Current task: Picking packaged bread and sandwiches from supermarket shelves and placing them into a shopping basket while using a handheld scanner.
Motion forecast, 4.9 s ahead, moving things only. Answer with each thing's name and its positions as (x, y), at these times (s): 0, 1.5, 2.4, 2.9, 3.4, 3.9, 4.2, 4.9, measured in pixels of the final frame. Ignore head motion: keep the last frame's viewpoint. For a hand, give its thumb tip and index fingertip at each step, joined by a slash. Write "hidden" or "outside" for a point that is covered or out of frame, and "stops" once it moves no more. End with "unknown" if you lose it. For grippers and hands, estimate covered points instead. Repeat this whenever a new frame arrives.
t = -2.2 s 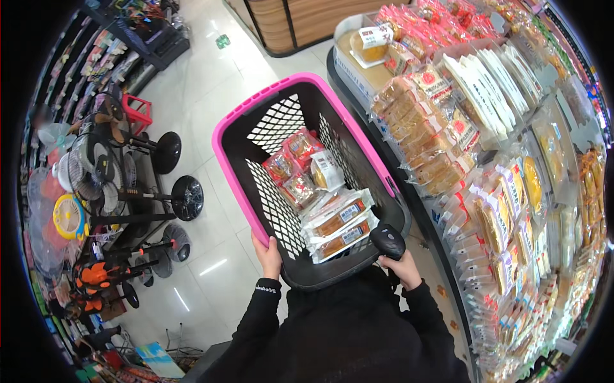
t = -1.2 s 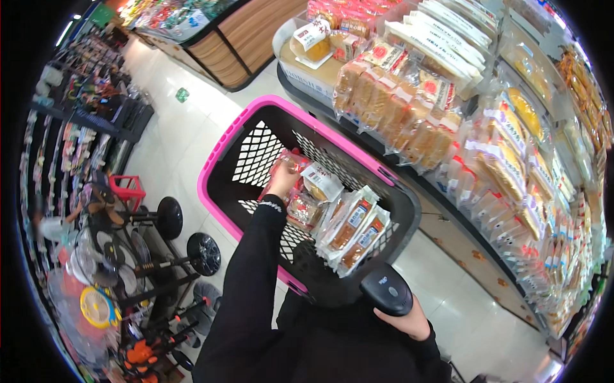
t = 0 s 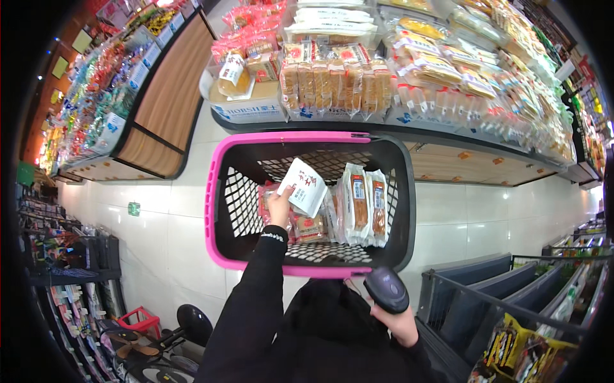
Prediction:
black handheld barcode scanner: (387, 289) (230, 276) (117, 184) (139, 129) (177, 82) (216, 76) (207, 79) (193, 103)
white bread packet with red characters: (303, 188) (179, 206) (124, 133) (156, 88) (204, 62) (223, 68) stops
left hand: (289, 186)/(292, 184) (167, 190)/(176, 189) (121, 128)/(128, 129) (156, 81)/(160, 83) (212, 53)/(218, 58) (242, 56)/(243, 60) (232, 64)/(234, 63) (229, 63)/(231, 61)
right hand: (373, 309)/(375, 292) (217, 286)/(223, 237) (116, 199)/(118, 177) (138, 143)/(144, 119) (171, 94)/(183, 75) (200, 86)/(221, 72) (196, 89)/(215, 72) (188, 114)/(199, 101)

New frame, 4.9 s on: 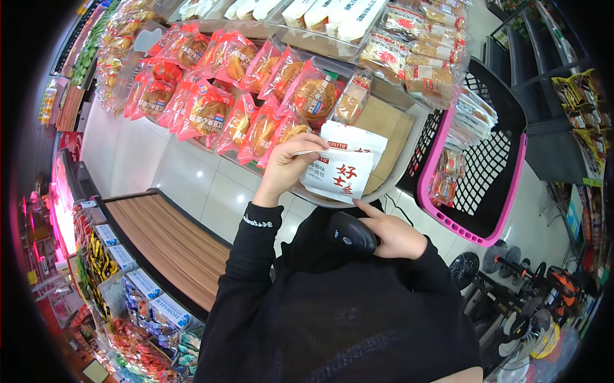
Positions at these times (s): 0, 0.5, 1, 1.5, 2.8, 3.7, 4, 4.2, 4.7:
black handheld barcode scanner: (351, 235) (367, 227) (346, 230) (373, 227) (484, 233) (495, 252) (497, 249) (506, 238) (523, 220)
clear packet of sliced bread: (452, 166) (452, 166) (452, 166) (452, 166) (452, 166) (447, 161) (449, 159) (450, 155) (493, 174)
left hand: (317, 158)/(324, 152) (319, 176)/(324, 169) (314, 172)/(320, 163) (327, 132)/(330, 125) (453, 194)/(454, 181) (436, 179)/(451, 157) (439, 177)/(449, 153) (443, 165)/(437, 144) (472, 166)/(475, 171)
right hand: (370, 245)/(353, 225) (380, 242)/(366, 217) (364, 245)/(350, 223) (381, 244)/(371, 217) (484, 251)/(487, 223) (487, 252)/(489, 251) (488, 248)/(490, 247) (498, 238)/(501, 236) (519, 232)/(522, 217)

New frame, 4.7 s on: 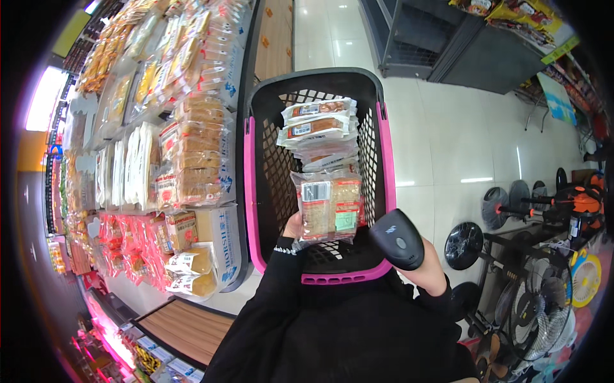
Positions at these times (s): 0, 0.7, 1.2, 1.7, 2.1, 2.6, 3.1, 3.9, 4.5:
black handheld barcode scanner: (397, 239) (365, 271) (250, 283) (245, 264) (264, 267) (280, 263) (295, 258) (298, 269) (340, 281)
clear packet of sliced bread: (328, 205) (306, 247) (213, 264) (237, 248) (226, 265) (162, 233) (180, 234) (188, 230) (187, 233)
left hand: (295, 215)/(324, 203) (290, 261)/(322, 235) (219, 273)/(210, 232) (220, 246)/(218, 220) (213, 266)/(229, 240) (168, 225)/(149, 215) (186, 234)/(169, 221) (189, 231)/(181, 227) (182, 236)/(170, 229)
right hand: (391, 261)/(395, 236) (359, 293)/(360, 275) (253, 312)/(245, 274) (250, 294)/(238, 261) (265, 299)/(253, 258) (281, 297)/(270, 258) (292, 287)/(286, 259) (293, 301)/(291, 259) (326, 312)/(330, 267)

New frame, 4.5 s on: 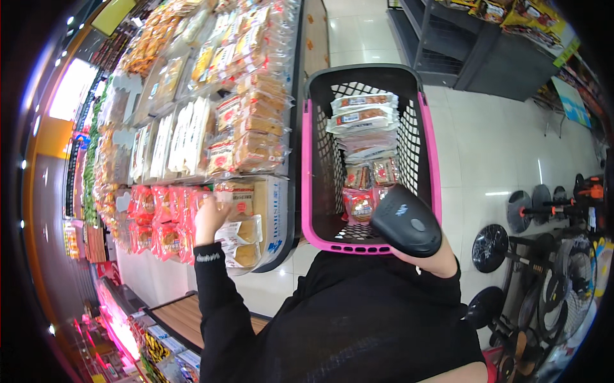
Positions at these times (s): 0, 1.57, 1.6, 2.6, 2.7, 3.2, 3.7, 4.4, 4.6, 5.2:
black handheld barcode scanner: (407, 221) (478, 220) (476, 220) (434, 226) (421, 239) (438, 249) (355, 281) (292, 286) (297, 276) (253, 284)
red bun packet: (360, 206) (361, 197) (361, 195) (348, 210) (352, 210) (356, 220) (260, 264) (215, 269) (196, 262) (117, 264)
left hand: (227, 206)/(214, 198) (375, 190)/(373, 191) (378, 189)/(375, 189) (301, 169)/(309, 171) (306, 169)/(312, 171) (359, 189)/(360, 189) (249, 227)/(248, 222) (209, 241)/(209, 239) (198, 237)/(200, 236) (116, 250)/(119, 251)
right hand: (393, 256)/(397, 210) (465, 235)/(467, 220) (465, 235)/(466, 220) (433, 250)/(429, 215) (424, 262)/(415, 228) (426, 278)/(423, 252) (350, 296)/(343, 270) (292, 300)/(286, 283) (291, 287)/(284, 265) (245, 298)/(244, 266)

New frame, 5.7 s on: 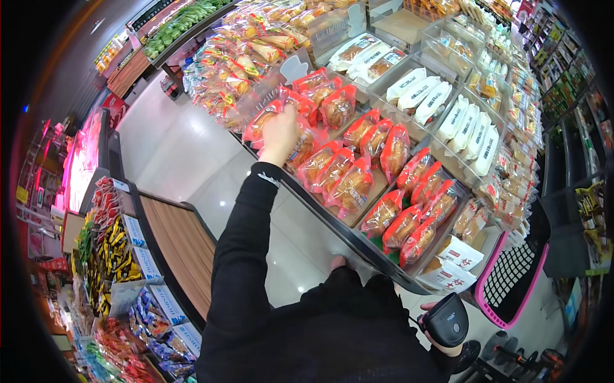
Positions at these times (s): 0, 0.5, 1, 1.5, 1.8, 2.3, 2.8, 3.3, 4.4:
black handheld barcode scanner: (446, 320) (431, 315) (425, 314) (419, 309) (419, 309) (417, 308) (417, 304) (413, 299) (354, 211)
red bun packet: (296, 142) (297, 139) (294, 139) (293, 140) (285, 126) (271, 127) (300, 138) (305, 139) (300, 142)
left hand: (295, 115)/(288, 115) (289, 134)/(283, 131) (278, 145)/(270, 147) (276, 145)/(276, 147) (265, 109)/(268, 110) (247, 107)/(250, 105) (279, 138)/(279, 137) (312, 127)/(297, 119) (282, 148)/(282, 151)
right hand: (422, 332)/(427, 306) (411, 323)/(413, 306) (403, 320)/(407, 303) (398, 320)/(405, 294) (398, 319)/(403, 295) (401, 319)/(402, 297) (401, 315)/(401, 293) (398, 323)/(399, 288) (340, 235)/(348, 210)

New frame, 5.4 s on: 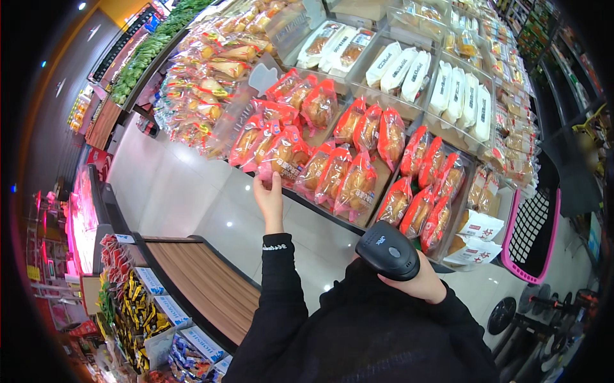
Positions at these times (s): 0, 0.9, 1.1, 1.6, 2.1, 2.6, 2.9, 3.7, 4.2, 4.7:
black handheld barcode scanner: (388, 251) (468, 298) (497, 310) (518, 323) (528, 310) (537, 297) (541, 281) (561, 272) (566, 297) (564, 287)
red bun packet: (285, 156) (306, 158) (306, 158) hidden hidden hidden hidden hidden hidden hidden
red bun packet: hidden (488, 240) (488, 240) (488, 240) (488, 240) (477, 243) (492, 239) (577, 257) (589, 268) (588, 273)
left hand: (274, 171)/(272, 173) (353, 221)/(342, 208) (466, 246)/(469, 233) (530, 254)/(533, 250) (480, 229)/(477, 229) (467, 237)/(464, 235) (485, 239)/(483, 236) (563, 241)/(566, 244) (579, 242)/(579, 239) (576, 259)/(576, 255)
right hand: (380, 280)/(382, 247) (464, 320)/(468, 294) (491, 328)/(499, 305) (511, 333)/(518, 322) (524, 310)/(522, 310) (532, 296)/(533, 290) (539, 282)/(539, 280) (553, 285)/(559, 263) (562, 308)/(567, 286) (560, 301)/(566, 282)

